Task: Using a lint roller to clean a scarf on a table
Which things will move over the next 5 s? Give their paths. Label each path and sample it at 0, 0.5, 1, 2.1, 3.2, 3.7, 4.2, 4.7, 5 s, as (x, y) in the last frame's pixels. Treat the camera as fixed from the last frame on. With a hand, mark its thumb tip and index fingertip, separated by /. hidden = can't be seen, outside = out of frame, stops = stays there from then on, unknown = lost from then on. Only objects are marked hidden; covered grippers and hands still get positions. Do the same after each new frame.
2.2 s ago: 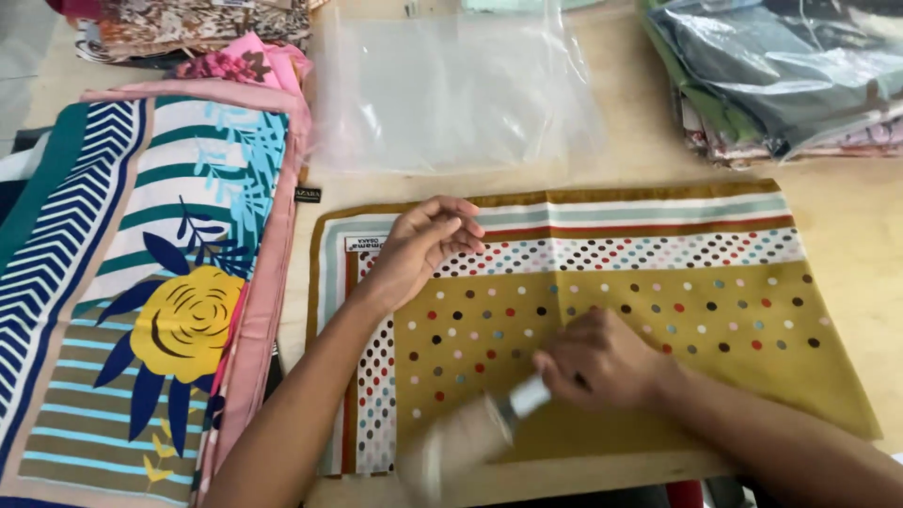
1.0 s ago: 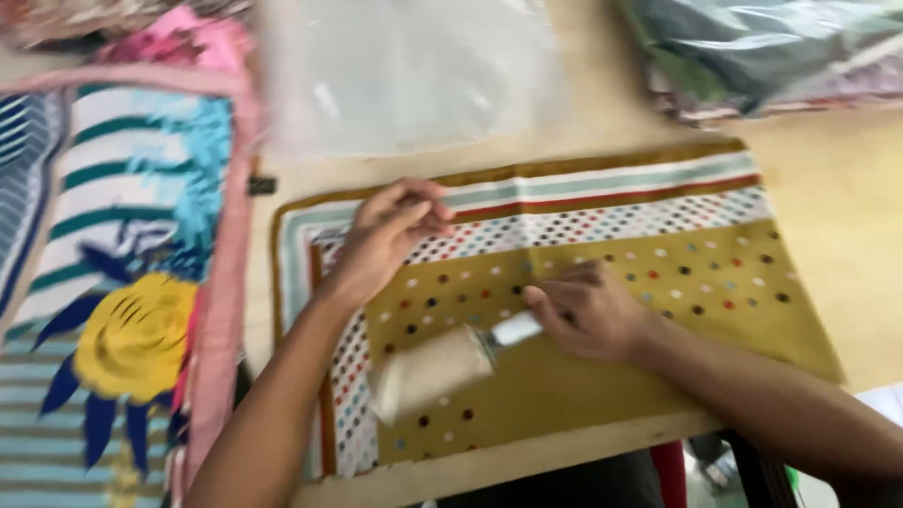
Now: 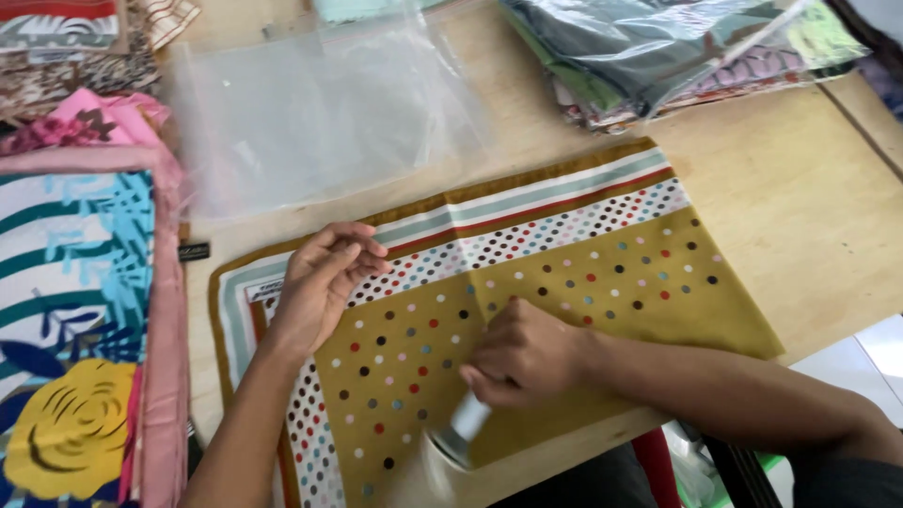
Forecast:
lint roller with pale blue handle: (442, 459) (444, 460) (432, 439) (705, 353) (731, 301) (717, 209) (666, 220) stops
left hand: (355, 248)/(370, 229) (354, 248)/(371, 229) (362, 254)/(375, 238) (510, 424)/(479, 365) (511, 424)/(473, 368) (362, 279)/(355, 253) (390, 309)/(400, 297) (402, 336)/(389, 372) (387, 295)/(405, 320)
right hand: (461, 381)/(504, 387) (470, 366)/(506, 376) (469, 352)/(501, 361) (749, 453)/(763, 487) (771, 378)/(782, 342) (747, 266)/(758, 245) (712, 273)/(719, 263) (713, 271)/(713, 272) (714, 277)/(723, 264)

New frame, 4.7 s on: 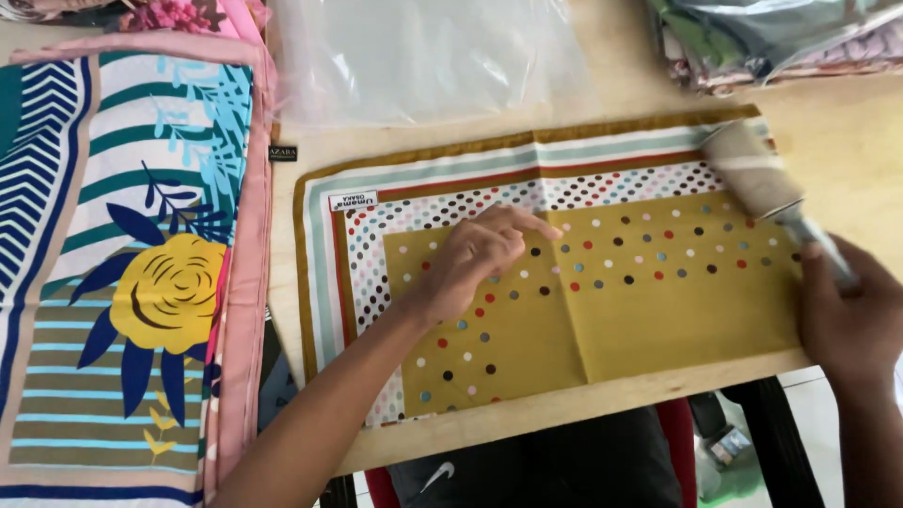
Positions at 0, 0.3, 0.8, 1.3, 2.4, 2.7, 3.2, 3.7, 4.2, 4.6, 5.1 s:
lint roller with pale blue handle: (766, 189) (764, 194) (803, 172) (752, 199) (791, 183) (768, 188) (817, 179) (811, 178) (757, 197) (775, 180) (801, 173)
left hand: (513, 243)/(485, 281) (493, 208)/(503, 238) (497, 207)/(504, 229) (493, 209)/(501, 228) (492, 210)/(500, 223) (492, 212)/(501, 220) (498, 216)/(509, 227) (499, 213)/(509, 223) (500, 207)/(512, 221) (498, 210)/(509, 224) (504, 219)/(513, 224)
right hand: (812, 246)/(808, 249) (811, 253)/(821, 242) (838, 240)/(836, 233) (805, 251)/(809, 242) (833, 253)/(834, 247) (822, 248)/(797, 265) (851, 245)/(822, 282) (850, 252)/(838, 264) (803, 250)/(814, 254) (825, 247)/(831, 243) (844, 248)/(844, 239)

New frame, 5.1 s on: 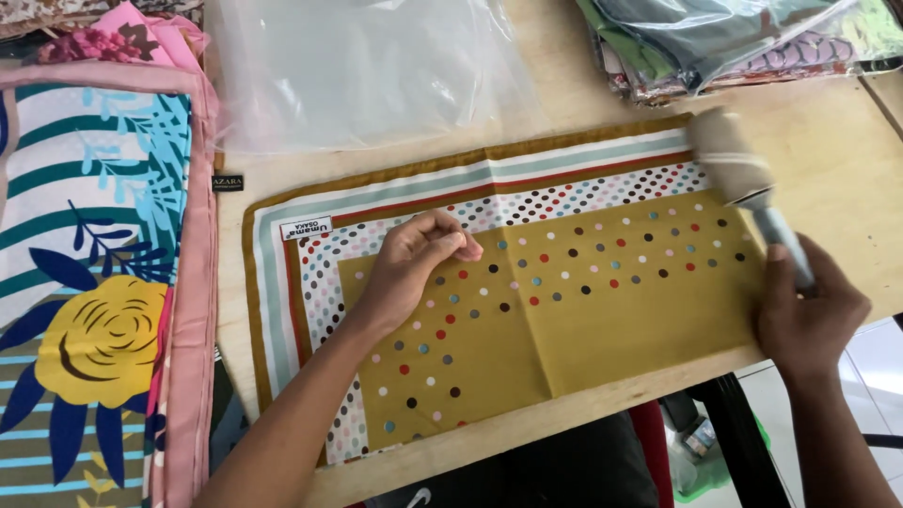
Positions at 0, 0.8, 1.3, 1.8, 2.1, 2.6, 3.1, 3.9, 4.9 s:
lint roller with pale blue handle: (741, 176) (689, 196) (708, 182) (736, 177) (696, 194) (697, 197) (737, 189) (733, 177) (699, 185)
left hand: (459, 240)/(468, 244) (466, 248)/(464, 254) (464, 247)/(462, 259) (461, 247)/(461, 258) (462, 248)/(461, 256) (460, 245)/(460, 255) (453, 241)/(451, 245) (452, 247)/(457, 245) (457, 260)/(458, 258)
right hand: (784, 247)/(784, 238) (748, 255)/(755, 240) (763, 248)/(767, 238) (775, 249)/(771, 246) (755, 258)/(752, 242) (754, 254)/(748, 246) (788, 254)/(752, 286) (764, 248)/(749, 255) (744, 252)/(748, 237)

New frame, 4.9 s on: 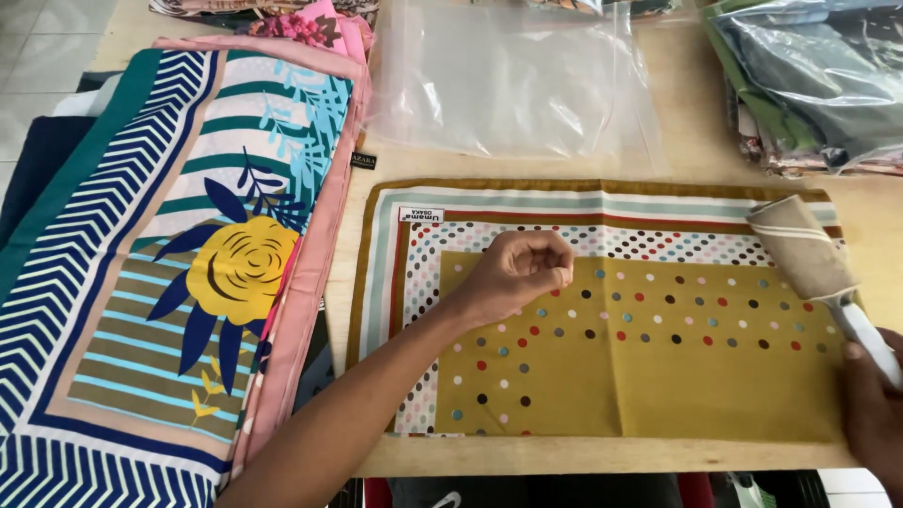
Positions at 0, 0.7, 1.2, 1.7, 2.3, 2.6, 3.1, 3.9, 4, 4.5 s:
lint roller with pale blue handle: (817, 270) (787, 294) (768, 310) (825, 280) (806, 276) (780, 286) (844, 266) (803, 272) stops
left hand: (567, 280)/(568, 278) (561, 255)/(579, 247) (558, 255)/(580, 256) stops

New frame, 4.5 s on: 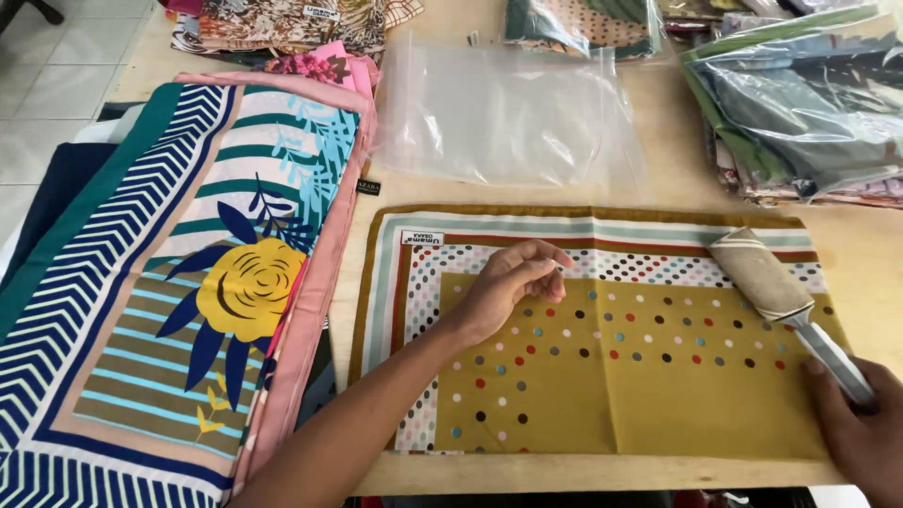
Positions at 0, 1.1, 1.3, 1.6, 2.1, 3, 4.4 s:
lint roller with pale blue handle: (779, 294) (786, 295) (804, 289) stops
right hand: (811, 361)/(821, 375) (830, 361)/(837, 408) (843, 361)/(839, 381) (841, 360)/(844, 382) (850, 365)/(845, 378) (847, 360)/(855, 361) (849, 363)/(851, 368)

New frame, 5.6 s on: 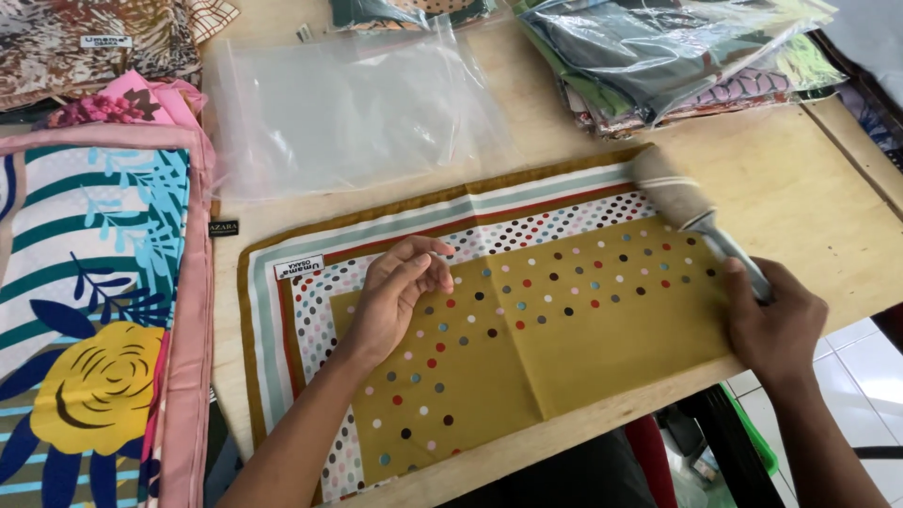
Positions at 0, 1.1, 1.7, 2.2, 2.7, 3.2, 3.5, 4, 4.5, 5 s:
lint roller with pale blue handle: (684, 205) (692, 200) (686, 199) (667, 213) (656, 219) (658, 220) (679, 205) (640, 226) (675, 201) (650, 219)
right hand: (733, 263)/(736, 270) (738, 264)/(744, 266) (734, 258)/(737, 273) (724, 270)/(724, 264) (715, 269)/(721, 263) (719, 276)/(722, 265) (731, 268)/(736, 259) (713, 267)/(718, 261) (735, 267)/(738, 261) (721, 266)/(729, 264)

